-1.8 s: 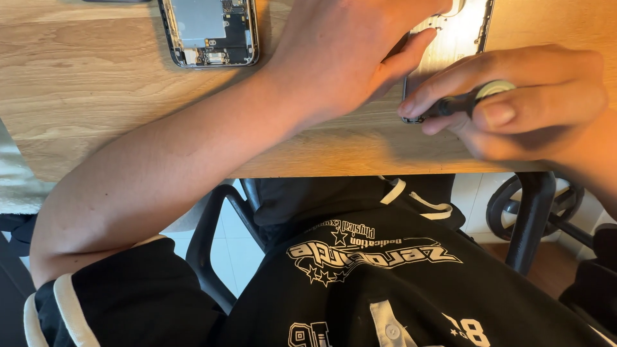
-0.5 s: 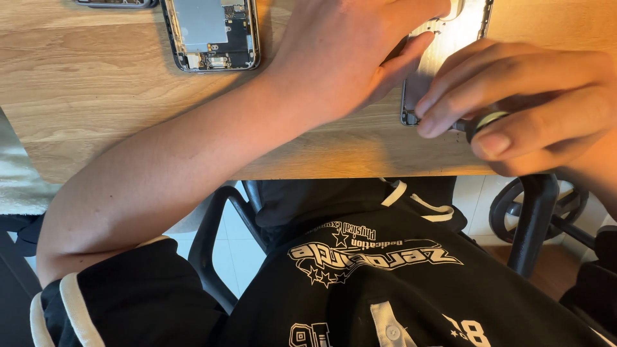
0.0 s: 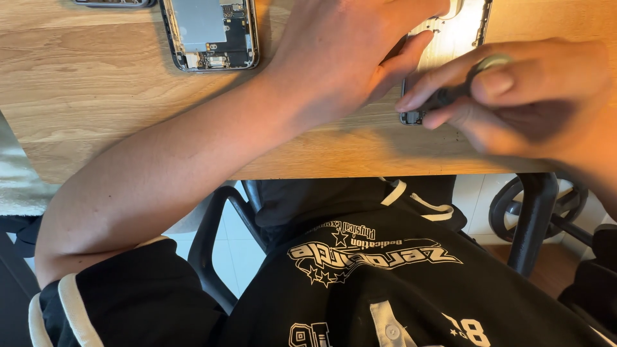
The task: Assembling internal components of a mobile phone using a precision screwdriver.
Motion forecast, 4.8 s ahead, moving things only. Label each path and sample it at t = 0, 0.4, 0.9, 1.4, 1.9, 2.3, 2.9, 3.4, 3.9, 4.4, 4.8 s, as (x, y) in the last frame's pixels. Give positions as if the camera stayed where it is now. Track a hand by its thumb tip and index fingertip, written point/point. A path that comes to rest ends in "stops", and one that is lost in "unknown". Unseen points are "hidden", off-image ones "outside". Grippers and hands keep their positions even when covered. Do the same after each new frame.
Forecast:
black precision screwdriver: (457, 92) (506, 13) (506, 5) (489, 86) (480, 97) (486, 119) (487, 119) (486, 118) (474, 122) (486, 81) (525, 11)
left hand: (417, 29)/(422, 25) (428, 46)/(437, 23) (432, 50)/(425, 38) (419, 63)/(434, 7) (425, 72)/(429, 8) (413, 73)/(433, 3) (417, 60)/(434, 0) (421, 55)/(433, 4) (418, 53)/(434, 4) (425, 67)/(435, 13) (444, 72)/(442, 47)
right hand: (483, 91)/(412, 102) (503, 25)/(466, 27) (523, 1)/(481, 8) (459, 120)/(528, 73) (507, 109)/(441, 109) (486, 150)/(508, 140) (493, 142)/(499, 143) (489, 134)/(501, 139) (453, 154)/(505, 145) (472, 101)/(430, 110) (492, 23)/(487, 15)

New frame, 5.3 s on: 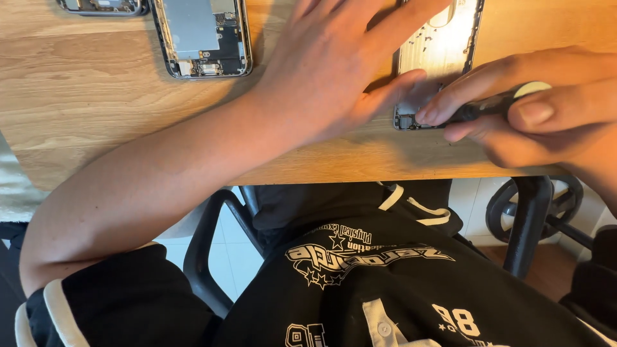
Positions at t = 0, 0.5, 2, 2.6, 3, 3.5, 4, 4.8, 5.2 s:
black precision screwdriver: (486, 107) (480, 118) (492, 128) (486, 126) (483, 121) (487, 122) (540, 32) (532, 36) (527, 70)
left hand: (431, 76)/outside (419, 80)/(432, 12) (425, 68)/(436, 4) (427, 72)/(438, 5) (432, 71)/(440, 2) (426, 79)/(441, 2) (409, 80)/(424, 19) (425, 88)/(420, 75) (412, 74)/(409, 70)
right hand: (520, 114)/(446, 115) (513, 137)/(435, 120) (472, 135)/(518, 144) (460, 157)/(518, 139) (460, 136)/(525, 131) (465, 141)/(501, 131) (505, 52)/(500, 41) (495, 52)/(494, 41) (501, 108)/(479, 80)

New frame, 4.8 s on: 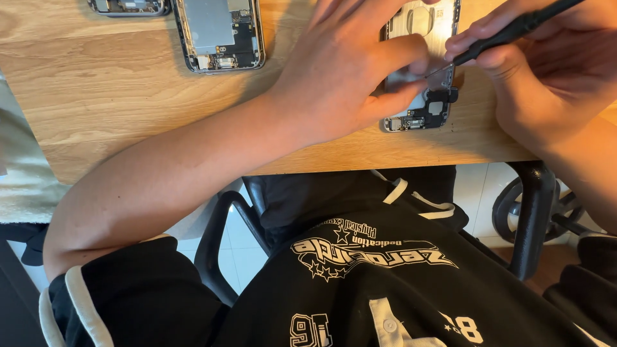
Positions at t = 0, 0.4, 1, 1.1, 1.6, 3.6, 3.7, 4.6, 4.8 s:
black precision screwdriver: (516, 29) (516, 62) (481, 121) (479, 124) (473, 137) (481, 129) (468, 124) (470, 90) (481, 82)
left hand: (422, 81)/(417, 69) (409, 69)/(407, 65) (399, 67)/(417, 25) stops
right hand: (483, 44)/(483, 36) (494, 99)/(472, 74) (499, 135)/(443, 120) (486, 141)/(443, 120) (504, 165)/(455, 137) (500, 160)/(502, 146) (493, 134)/(447, 130) (448, 125)/(496, 57) (458, 116)/(479, 74)

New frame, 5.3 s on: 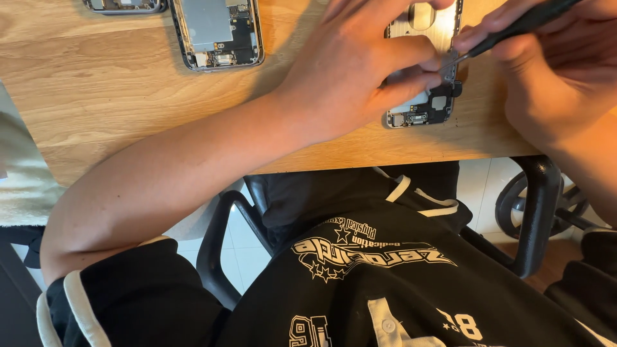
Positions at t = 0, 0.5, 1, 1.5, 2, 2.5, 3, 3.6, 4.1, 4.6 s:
black precision screwdriver: (521, 26) (492, 106) (484, 111) (488, 136) (471, 138) (490, 122) (484, 127) (485, 128) (495, 137) (478, 135)
left hand: (436, 78)/(430, 69) (417, 72)/(432, 25) (409, 72)/(420, 20) (408, 65)/(423, 22) (409, 60)/(424, 24) (407, 66)/(422, 21) stops
right hand: (506, 41)/(488, 34) (528, 100)/(443, 114) (511, 115)/(436, 120) (510, 160)/(466, 140) (476, 170)/(440, 136) (519, 136)/(451, 118) (514, 146)/(443, 122) (515, 147)/(446, 118) (518, 163)/(460, 138) (508, 163)/(470, 121)

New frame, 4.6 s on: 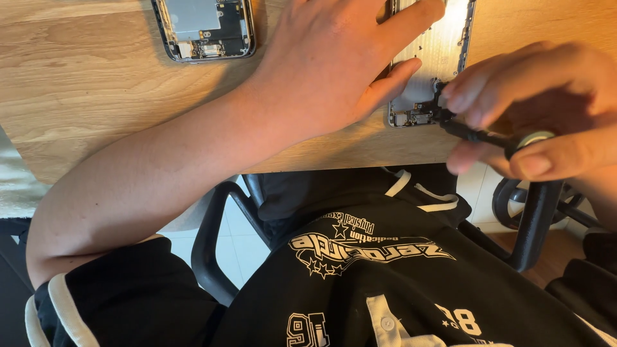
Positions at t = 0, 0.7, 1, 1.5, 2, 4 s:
black precision screwdriver: (486, 137) (495, 138) (490, 138) (497, 137) (529, 121) (478, 167)
left hand: (412, 59)/(430, 6) (413, 59)/(433, 4) (414, 56)/(433, 2) (412, 59)/(431, 5) (429, 81)/(443, 53) (403, 44)/(414, 3)
right hand: (517, 168)/(478, 121) (515, 170)/(523, 159) (503, 160)/(507, 164) (451, 137)/(536, 153) (485, 114)/(481, 122) (467, 178)/(509, 204)

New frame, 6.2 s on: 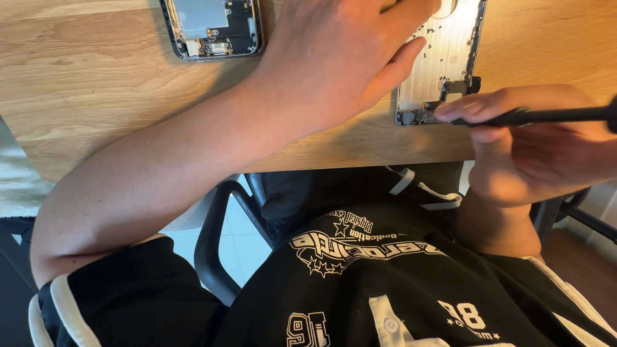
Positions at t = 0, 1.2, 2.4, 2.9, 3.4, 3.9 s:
black precision screwdriver: (532, 117) (515, 99) (531, 109) (511, 112) (517, 114) (512, 117)
left hand: (415, 38)/(421, 6) (401, 57)/(408, 72) (413, 64)/(416, 68) (410, 69)/(417, 71) stops
right hand: (483, 112)/(478, 117) (467, 98)/(592, 71) (479, 103)/(474, 110) (463, 108)/(461, 113) (462, 112)/(467, 115) (464, 112)/(543, 82)

